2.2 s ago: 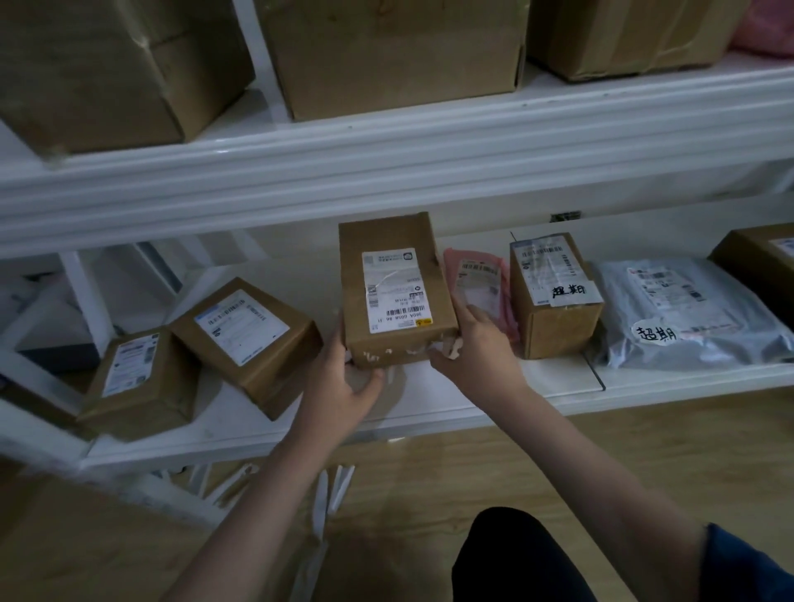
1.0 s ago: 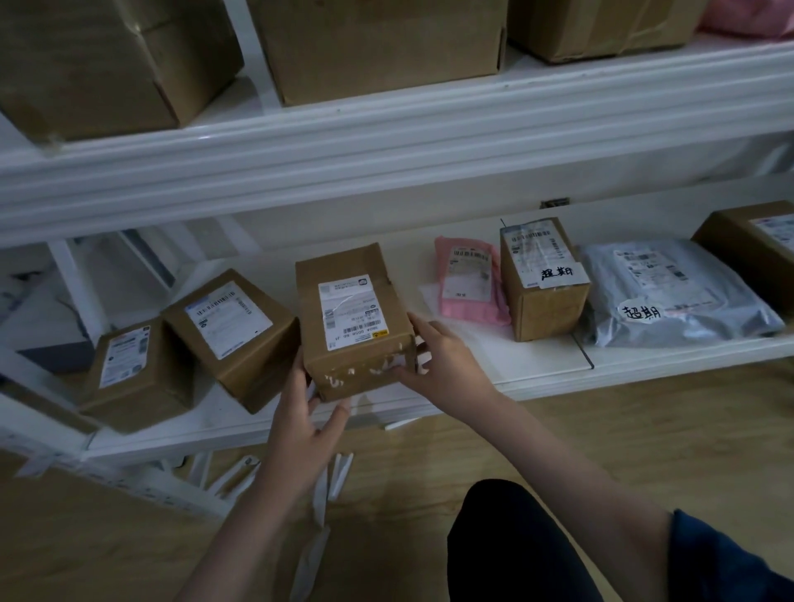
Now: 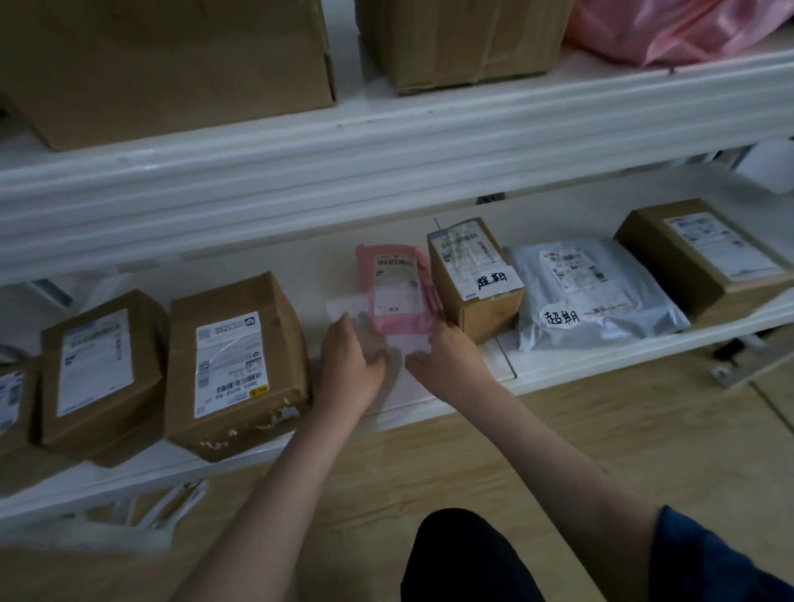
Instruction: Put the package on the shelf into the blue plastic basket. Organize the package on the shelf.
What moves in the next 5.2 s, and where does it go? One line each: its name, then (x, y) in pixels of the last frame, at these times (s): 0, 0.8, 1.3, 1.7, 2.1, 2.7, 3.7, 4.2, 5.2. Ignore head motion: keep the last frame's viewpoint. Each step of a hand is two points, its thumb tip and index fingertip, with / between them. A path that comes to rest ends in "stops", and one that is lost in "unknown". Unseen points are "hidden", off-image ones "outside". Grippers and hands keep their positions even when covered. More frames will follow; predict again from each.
small pink mailer: (397, 289) (394, 321) (378, 299) (383, 301) (360, 326) (370, 328) (379, 331) stops
narrow cardboard box with handwritten sticker: (474, 278) (474, 278) (474, 278) (474, 278) (474, 278) (474, 278) (480, 272) (539, 274) hidden
left hand: (384, 351)/(352, 318) (405, 371)/(388, 328) (403, 361)/(367, 318) (412, 375)/(369, 325) (378, 370)/(356, 341) (430, 353)/(393, 303) (491, 350)/(459, 287) (537, 358)/(501, 283) unknown
right hand: (414, 355)/(430, 339) (406, 367)/(417, 355) (410, 358)/(411, 334) (425, 365)/(421, 316) (387, 361)/(382, 331) (514, 327)/(511, 303) (493, 341)/(494, 288) (551, 348)/(558, 285) unknown

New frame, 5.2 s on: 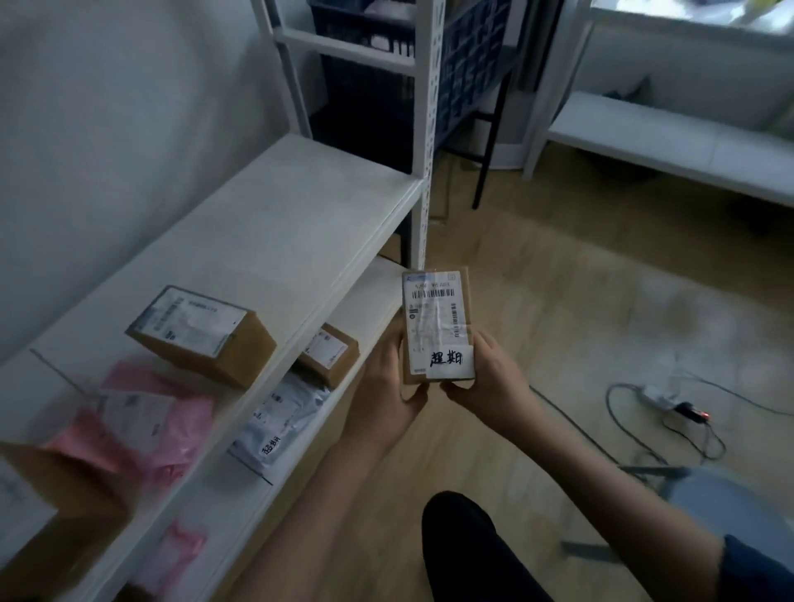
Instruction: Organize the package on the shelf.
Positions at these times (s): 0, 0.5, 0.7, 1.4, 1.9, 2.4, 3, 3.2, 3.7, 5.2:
narrow cardboard box with handwritten sticker: (437, 325) (582, 162) (633, 118) outside outside outside outside outside outside hidden
left hand: (426, 384)/(405, 331) (544, 252)/(523, 169) (584, 208)/(570, 125) (593, 10)/outside outside outside (397, 5)/(374, 1) (404, 1)/outside outside (637, 184)/(579, 250)
right hand: (443, 388)/(447, 334) (563, 266)/(583, 198) (604, 221)/(627, 162) (610, 5)/outside outside outside (406, 13)/(388, 6) outside outside (525, 119)/(466, 111)

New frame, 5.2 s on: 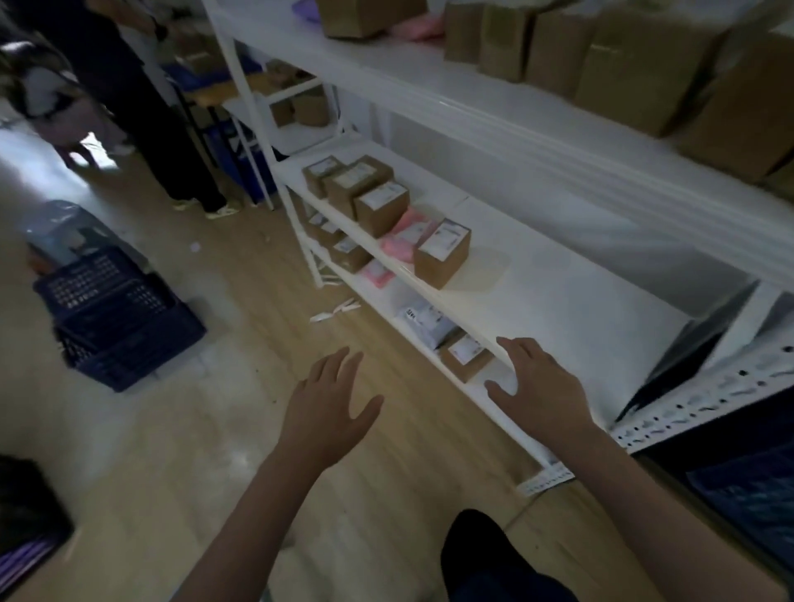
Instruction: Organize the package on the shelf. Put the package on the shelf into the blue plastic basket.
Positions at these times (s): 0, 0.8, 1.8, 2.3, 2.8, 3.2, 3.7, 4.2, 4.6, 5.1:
gray plastic mailer: (428, 323) (428, 323) (428, 323) (434, 317) (438, 314) (432, 307) (425, 321) (388, 335) (403, 316) (437, 375)
left hand: (381, 395)/(360, 353) (342, 230)/(345, 213) (391, 309)/(403, 287) (411, 324)/(422, 299) (417, 324)/(427, 300) (410, 319)/(415, 292) (398, 332)/(408, 310) (352, 335)/(378, 312) (358, 312)/(397, 284) (390, 354)/(445, 331)
right hand: (486, 376)/(500, 336) (401, 219)/(412, 203) (414, 326)/(438, 319) (432, 339)/(460, 331) (433, 337)/(450, 335) (428, 334)/(449, 324) (416, 348)/(439, 341) (362, 365)/(401, 361) (362, 351)/(408, 353) (382, 404)/(424, 424)

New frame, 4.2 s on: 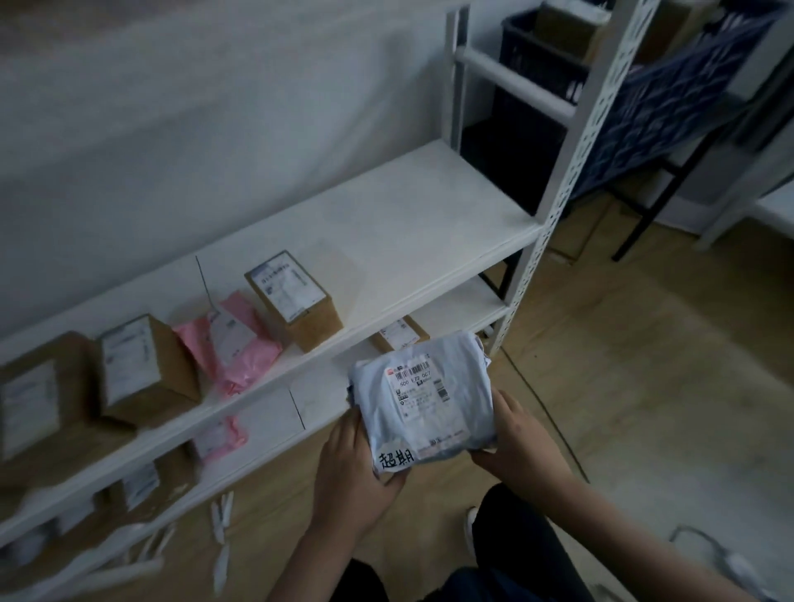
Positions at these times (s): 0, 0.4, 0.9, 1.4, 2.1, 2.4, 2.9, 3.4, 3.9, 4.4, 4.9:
gray plastic mailer: (423, 401) (487, 330) (612, 295) (791, 113) outside outside outside (614, 21) (605, 26) (616, 18) (613, 18)
left hand: (413, 463)/(375, 411) (456, 411)/(408, 335) (576, 356)/(529, 275) (755, 163)/(705, 105) (726, 5)/outside outside outside (643, 25)/(597, 23) (632, 23)/(585, 13) outside (708, 5)/(655, 6)
right hand: (467, 452)/(472, 389) (545, 411)/(570, 329) (659, 384)/(698, 323) outside outside outside outside outside (671, 3)/outside outside outside

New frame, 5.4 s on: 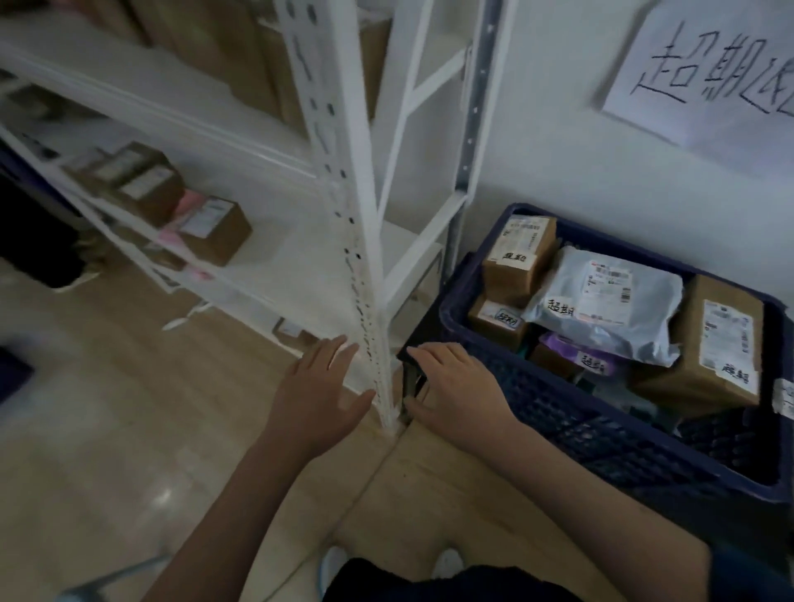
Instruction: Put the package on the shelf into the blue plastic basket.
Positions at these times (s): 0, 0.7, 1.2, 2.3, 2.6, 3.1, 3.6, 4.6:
cardboard box with red-trimmed white label: (294, 333) (294, 333) (294, 333) (294, 333) (294, 333) (303, 320) (306, 316) (285, 318)
left hand: (372, 391)/(353, 349) (142, 344)/(140, 310) (114, 238)/(126, 221) (147, 297)/(183, 282) (229, 333)/(249, 313) (284, 344)/(296, 317) (290, 336)/(300, 313) (269, 343)/(277, 317)
right hand: (403, 392)/(404, 344) (168, 332)/(181, 302) (154, 225)/(172, 200) (186, 310)/(216, 298) (254, 349)/(291, 333) (290, 342)/(312, 324) (299, 336)/(318, 319) (277, 345)/(299, 326)

